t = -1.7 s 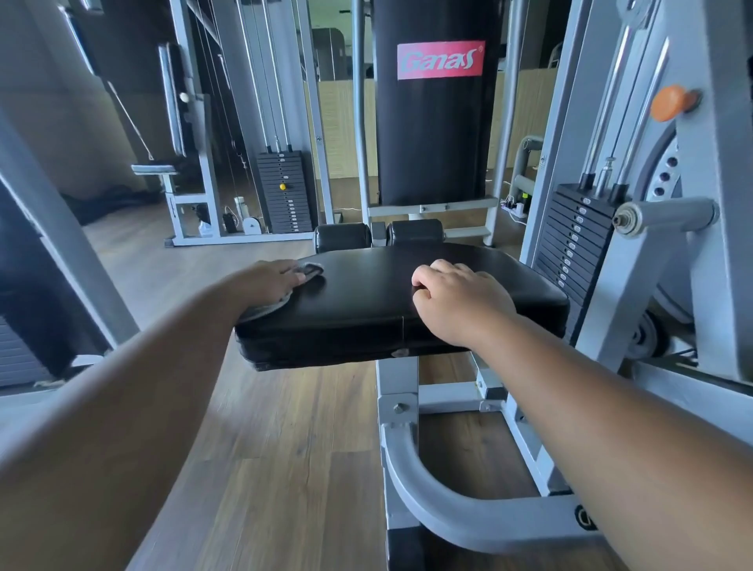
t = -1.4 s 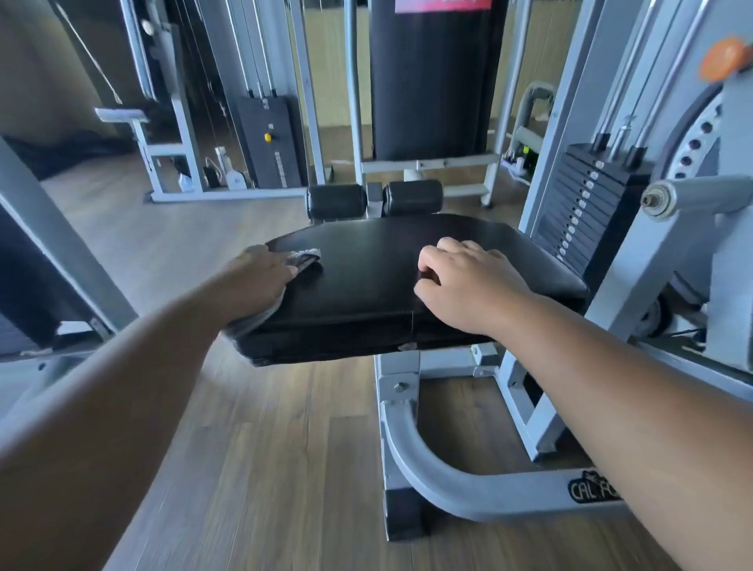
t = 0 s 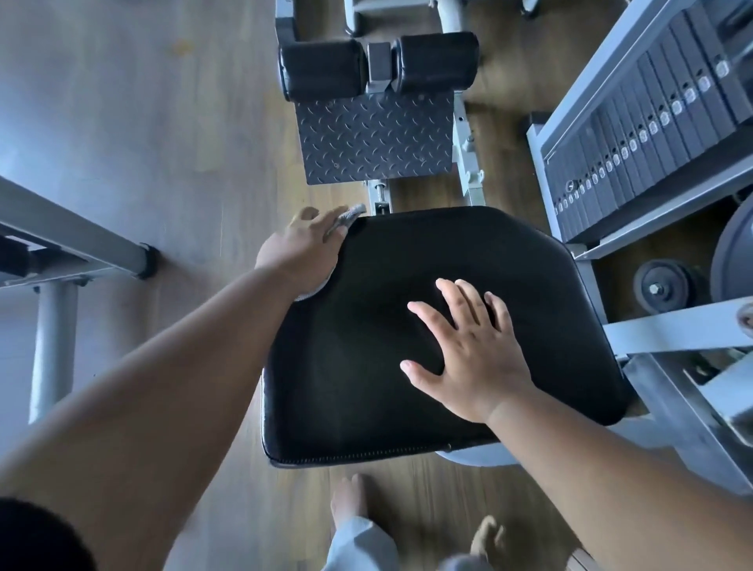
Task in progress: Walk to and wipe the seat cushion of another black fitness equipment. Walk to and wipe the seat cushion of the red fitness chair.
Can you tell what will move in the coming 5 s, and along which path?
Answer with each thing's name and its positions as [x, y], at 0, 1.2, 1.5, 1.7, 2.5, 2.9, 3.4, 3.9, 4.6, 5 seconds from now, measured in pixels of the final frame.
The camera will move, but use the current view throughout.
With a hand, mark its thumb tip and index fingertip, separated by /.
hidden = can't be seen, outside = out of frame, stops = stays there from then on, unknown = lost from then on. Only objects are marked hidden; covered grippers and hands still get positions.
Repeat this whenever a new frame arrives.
gray cleaning cloth: [334, 245] [363, 241] [363, 238] [503, 238] [502, 300] [552, 457] hidden hidden hidden hidden
left hand: [341, 228]/[344, 212] [355, 299]/[317, 255] [350, 297]/[303, 252] [349, 296]/[303, 254] [348, 300]/[305, 258] [383, 570]/[354, 484] unknown
right hand: [408, 358]/[415, 303] [358, 235]/[353, 220] [383, 230]/[372, 213] [505, 236]/[508, 216] [508, 320]/[502, 287] [576, 459]/[536, 432] unknown

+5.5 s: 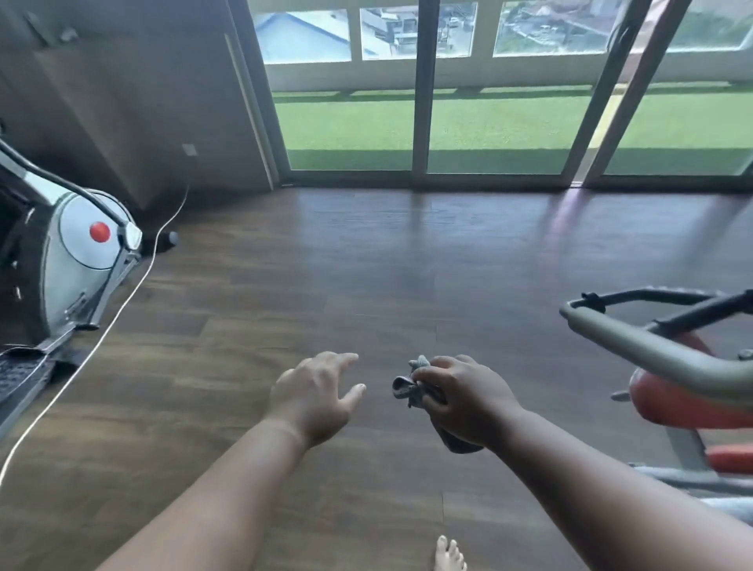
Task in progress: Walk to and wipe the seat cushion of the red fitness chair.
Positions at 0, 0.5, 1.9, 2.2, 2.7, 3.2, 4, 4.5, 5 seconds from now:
gray cleaning cloth: [418, 391] [412, 238] [613, 179] [647, 211] [708, 241] [692, 270] [670, 400] [678, 401] [690, 407]
left hand: [362, 371]/[356, 341] [365, 233]/[364, 219] [587, 161]/[603, 160] [637, 183]/[657, 186] [705, 216]/[729, 224] [712, 252]/[731, 267] [679, 336]/[700, 349] stops
right hand: [418, 383]/[414, 375] [413, 234]/[410, 237] [617, 172]/[622, 180] [654, 207]/[662, 212] [718, 235]/[729, 247] [700, 268]/[714, 279] [677, 398]/[686, 413] [679, 398]/[692, 410] [699, 402]/[714, 415]

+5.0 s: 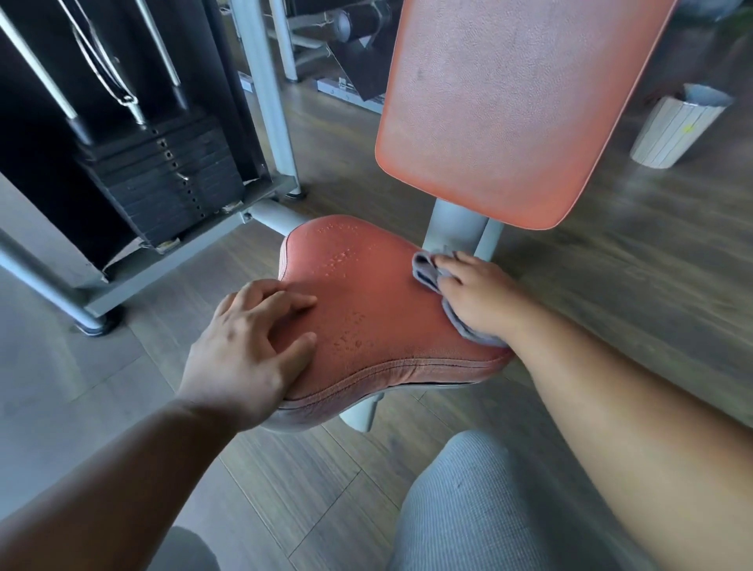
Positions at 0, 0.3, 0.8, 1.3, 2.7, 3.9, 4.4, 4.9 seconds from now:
gray cleaning cloth: [441, 286] [438, 312] [440, 307] [412, 272] [321, 234] [474, 323] [468, 325] [439, 313]
right hand: [436, 272]/[424, 258] [442, 313]/[425, 285] [444, 294]/[424, 274] [416, 266]/[400, 251] [318, 224]/[305, 217] [492, 330]/[483, 305] [483, 329]/[468, 307] [436, 338]/[430, 305]

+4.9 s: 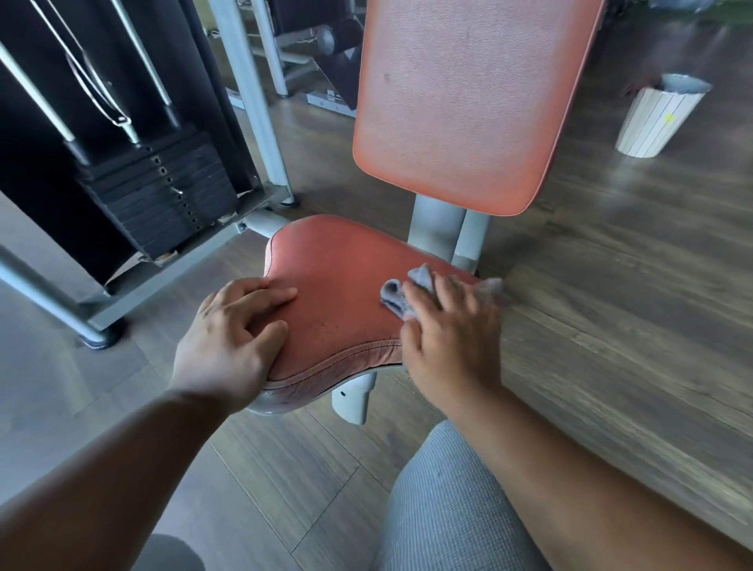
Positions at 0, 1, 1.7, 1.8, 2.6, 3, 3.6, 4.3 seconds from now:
gray cleaning cloth: [414, 298] [357, 334] [344, 334] [355, 326] [276, 297] [284, 286] [303, 268] [300, 272]
left hand: [278, 322]/[296, 292] [367, 389]/[359, 298] [376, 367]/[356, 292] [393, 353]/[374, 281] [295, 289]/[259, 271] [300, 274]/[270, 252] [327, 254]/[313, 232] [330, 261]/[310, 233]
right hand: [411, 320]/[407, 291] [404, 278]/[376, 264] [405, 273]/[376, 259] [407, 274]/[378, 259] [400, 276]/[378, 262] [398, 275]/[377, 263] [402, 277]/[378, 263] [404, 274]/[378, 260]

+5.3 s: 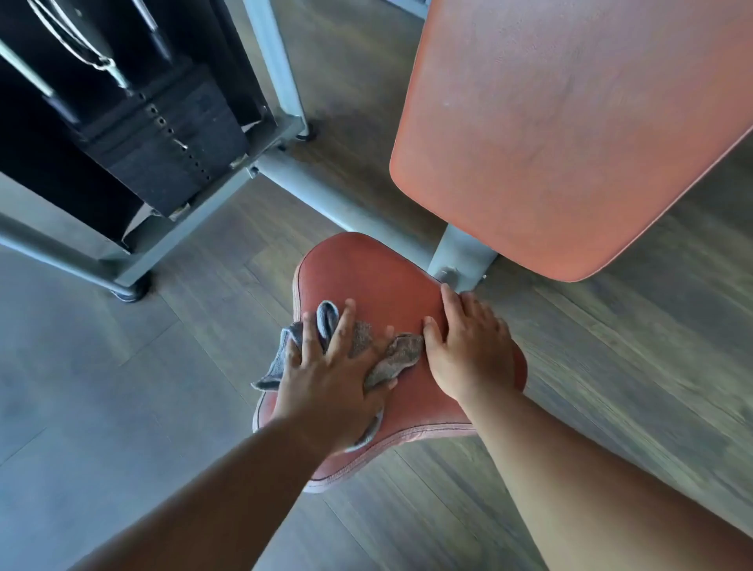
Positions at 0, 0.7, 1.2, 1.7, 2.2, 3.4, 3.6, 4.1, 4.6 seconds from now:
gray cleaning cloth: [347, 353] [352, 296] [373, 309] [356, 270] [326, 259] [400, 362] [450, 325] [338, 325] [229, 465]
left hand: [391, 364]/[388, 315] [384, 309]/[389, 271] [428, 315]/[417, 266] [354, 353]/[308, 295] [351, 359]/[312, 311] [322, 383]/[304, 324] [315, 396]/[301, 337] [270, 447]/[265, 393] outside
right hand: [431, 318]/[446, 289] [435, 319]/[450, 292] [460, 308]/[458, 288] [365, 272]/[368, 241] [320, 267]/[316, 241] [432, 379]/[430, 342] [449, 355]/[461, 324] [345, 342]/[351, 302] [232, 464]/[218, 421]

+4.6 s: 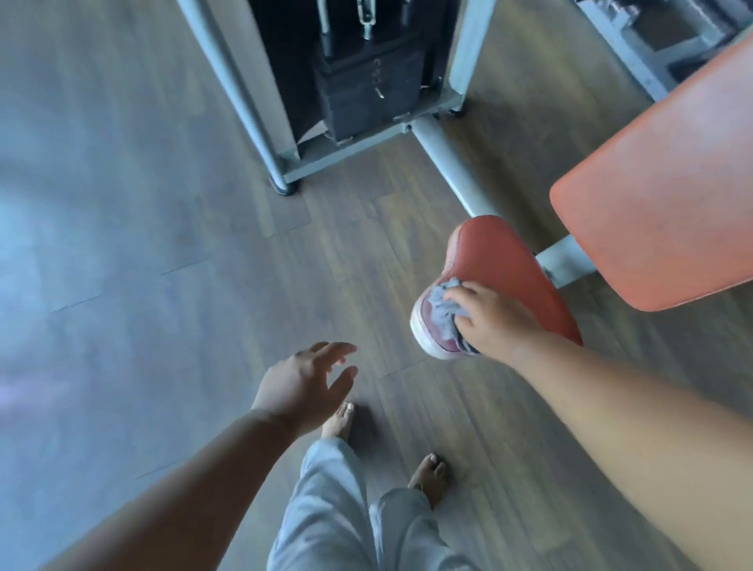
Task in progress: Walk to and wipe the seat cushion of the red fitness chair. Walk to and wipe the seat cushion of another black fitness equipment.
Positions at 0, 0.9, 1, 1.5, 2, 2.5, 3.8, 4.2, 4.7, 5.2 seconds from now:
gray cleaning cloth: [448, 314] outside outside outside outside outside outside outside outside outside
left hand: [346, 367]/[349, 348] outside outside outside outside outside outside outside outside outside
right hand: [457, 313]/[443, 294] outside outside outside outside outside outside outside outside outside

